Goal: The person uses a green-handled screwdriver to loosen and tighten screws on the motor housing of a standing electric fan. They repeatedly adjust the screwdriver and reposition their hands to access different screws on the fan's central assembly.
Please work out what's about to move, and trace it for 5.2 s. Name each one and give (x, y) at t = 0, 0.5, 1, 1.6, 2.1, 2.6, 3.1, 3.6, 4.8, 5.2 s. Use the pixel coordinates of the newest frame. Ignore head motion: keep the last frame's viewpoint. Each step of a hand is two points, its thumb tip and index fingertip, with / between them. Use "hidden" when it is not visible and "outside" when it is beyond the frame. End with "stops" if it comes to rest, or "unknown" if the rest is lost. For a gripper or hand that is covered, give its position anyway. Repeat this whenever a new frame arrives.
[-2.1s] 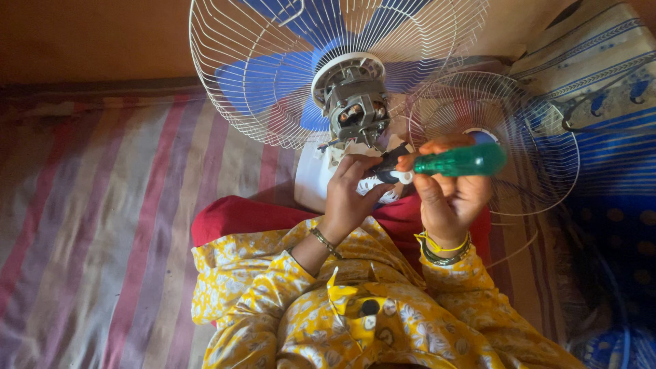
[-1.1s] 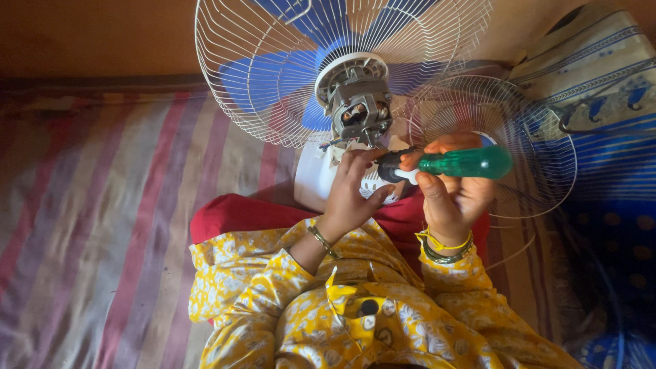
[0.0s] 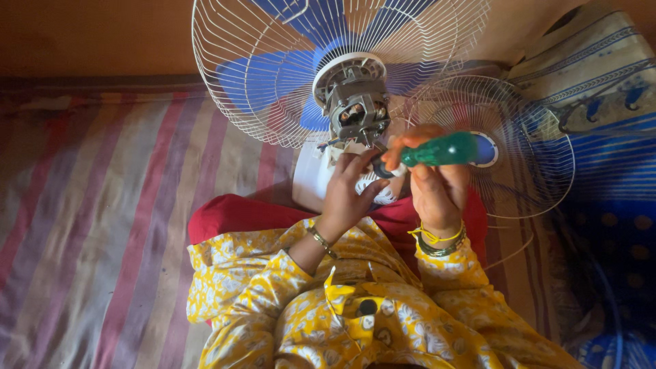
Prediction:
green-handled screwdriver: (422, 155) (382, 139) (401, 127) (463, 140) (463, 136) (414, 156) (382, 144) (373, 127) (380, 137) (372, 136)
black gearbox with white knob: (384, 166) (390, 168) (396, 169) (402, 161) (349, 162) (347, 158) (347, 160) hidden hidden hidden
electric fan with blue blades: (352, 92) (352, 92) (352, 92) (352, 92) (352, 92) (352, 92) (352, 92) (352, 92) (362, 90) (363, 85)
left hand: (387, 185)/(375, 151) (376, 161)/(377, 151) (388, 153)/(382, 140) (366, 175)/(381, 169) (312, 161)/(323, 163) (354, 187)/(339, 174) (330, 165)/(333, 155) (357, 169)/(351, 155) (362, 167)/(359, 154) (358, 166)/(354, 156)
right hand: (419, 167)/(410, 143) (378, 157)/(377, 143) (396, 146)/(398, 114) (450, 152)/(461, 128) (455, 147)/(474, 123) (402, 168)/(413, 139) (372, 162)/(379, 129) (368, 150)/(365, 122) (367, 163)/(373, 131) (369, 161)/(368, 142)

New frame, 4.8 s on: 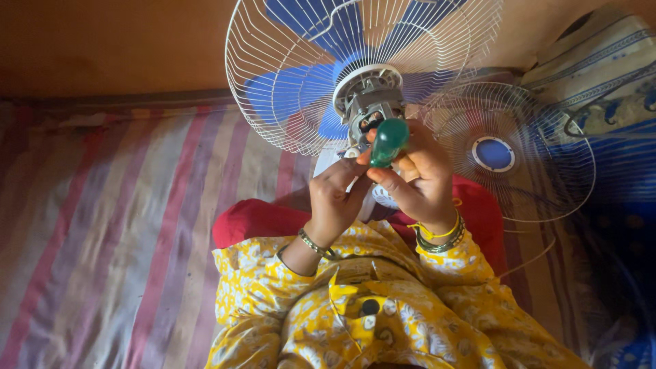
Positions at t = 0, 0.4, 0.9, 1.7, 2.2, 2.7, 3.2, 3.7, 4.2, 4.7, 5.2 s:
green-handled screwdriver: (385, 147) (377, 146) (378, 163) (377, 149) (373, 154) (374, 156) (385, 157) (374, 159) (384, 158) (385, 160) (387, 164)
right hand: (373, 171)/(378, 140) (375, 169)/(374, 152) (373, 182)/(376, 155) (376, 171)/(370, 154) (376, 180)/(380, 149) (374, 181)/(377, 151) (364, 182)/(373, 159) (364, 181)/(377, 152) (366, 186)/(371, 163) (363, 183)/(374, 170) (364, 184)/(369, 164)

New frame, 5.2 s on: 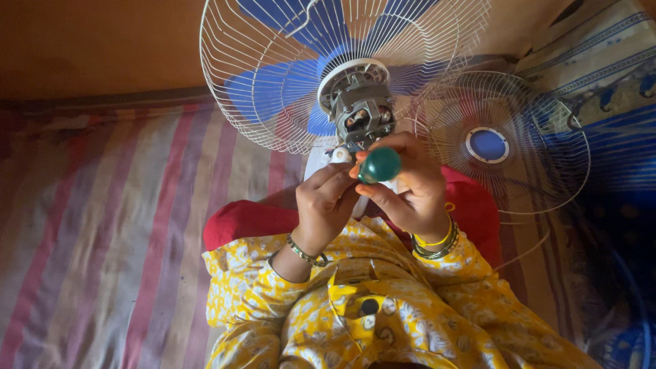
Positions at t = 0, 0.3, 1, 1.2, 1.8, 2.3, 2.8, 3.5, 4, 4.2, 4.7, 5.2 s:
right hand: (355, 189)/(360, 168) (356, 182)/(361, 162) (362, 182)/(358, 164) (353, 188)/(359, 162) (356, 187)/(359, 166) (357, 185)/(358, 166) (355, 187)/(357, 166) (364, 179)/(366, 150) (357, 185)/(358, 156) (362, 183)/(363, 152) (354, 188)/(368, 166) (359, 191)/(364, 175)

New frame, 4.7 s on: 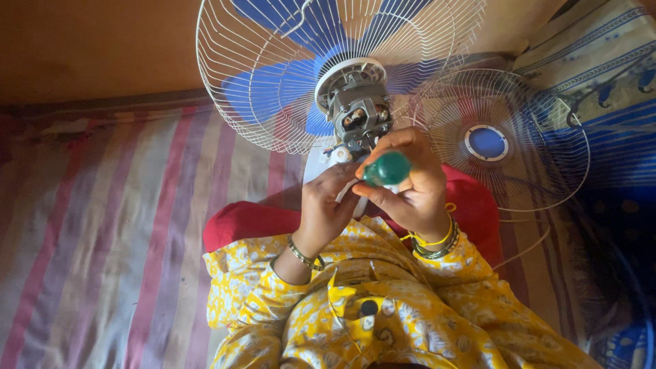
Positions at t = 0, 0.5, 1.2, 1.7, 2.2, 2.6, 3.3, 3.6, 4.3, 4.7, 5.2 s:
green-handled screwdriver: (382, 171) (379, 171) (375, 168) (367, 166) (350, 167) (411, 153) (399, 163) (416, 166) (418, 171) (398, 191) (407, 179)
black gearbox with white knob: (348, 156) (345, 154) (345, 155) (344, 155) (356, 158) (365, 161) stops
left hand: (358, 187)/(362, 167) (358, 184)/(362, 173) (356, 184)/(360, 174) (356, 180)/(359, 169) (364, 191)/(364, 172) (360, 177)/(362, 169) (374, 183)/(367, 170) stops
right hand: (353, 189)/(368, 167) (358, 192)/(364, 176) (359, 186)/(364, 163) (359, 188)/(363, 167) (352, 187)/(360, 165) (377, 175)/(391, 152) (384, 184)/(382, 163) (417, 185)/(382, 141) (421, 191)/(380, 172) (380, 203)/(386, 180) (398, 197)/(379, 186)

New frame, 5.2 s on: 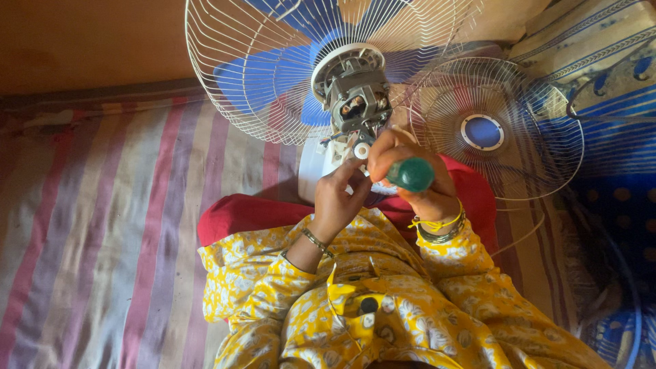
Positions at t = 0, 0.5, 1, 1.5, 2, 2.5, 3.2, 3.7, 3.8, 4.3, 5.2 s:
green-handled screwdriver: (408, 174) (416, 168) (408, 178) (393, 185) (419, 158) (422, 152) (412, 151) (414, 162) (420, 159) (412, 160) (410, 163)
black gearbox with white knob: (364, 154) (365, 154) (363, 151) (360, 150) (366, 154) (371, 156) (342, 149) (351, 150) stops
left hand: (369, 179)/(365, 159) (372, 179)/(367, 159) (371, 180)/(366, 157) (372, 177)/(372, 170) (359, 164)/(343, 161) (357, 163)/(357, 147) (323, 157)/(329, 153) (337, 159)/(333, 153) (339, 160)/(332, 153) (343, 161)/(332, 152) (344, 161)/(335, 154)
right hand: (400, 193)/(378, 181) (424, 188)/(376, 161) (381, 198)/(394, 166) (383, 195)/(375, 177) (381, 183)/(411, 148) (385, 176)/(415, 146) (378, 171)/(393, 132) (384, 176)/(395, 144) (387, 173)/(398, 140) stops

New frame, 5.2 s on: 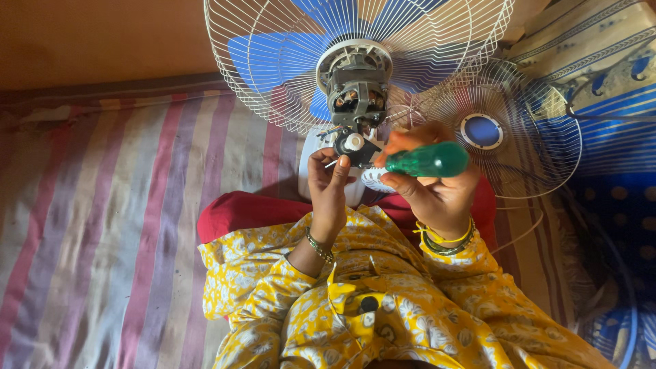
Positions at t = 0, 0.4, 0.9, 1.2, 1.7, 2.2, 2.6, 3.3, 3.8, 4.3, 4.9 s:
green-handled screwdriver: (412, 162) (416, 160) (430, 170) (418, 171) (414, 171) (383, 169) (290, 215) (336, 146) (407, 120) (387, 129) (366, 139)
black gearbox with white knob: (357, 148) (356, 148) (355, 149) (347, 154) (345, 154) (339, 156) hidden hidden (353, 153) (349, 151) (346, 151)
left hand: (344, 159)/(335, 152) (344, 160)/(335, 152) (343, 160)/(335, 152) (345, 164)/(310, 155) (345, 171)/(347, 164) (351, 178)/(354, 165) (359, 183)/(351, 171) (353, 173)/(353, 166) (343, 167)/(347, 155) (342, 167)/(344, 151) (344, 171)/(346, 158)
right hand: (386, 175)/(399, 136) (397, 173)/(404, 133) (380, 185)/(412, 156) (372, 191)/(389, 155) (372, 189)/(424, 149) (371, 179)/(372, 155) (347, 198)/(351, 166) (362, 163)/(361, 155) (386, 151)/(384, 142) (377, 154)/(371, 152) (369, 162)/(363, 157)

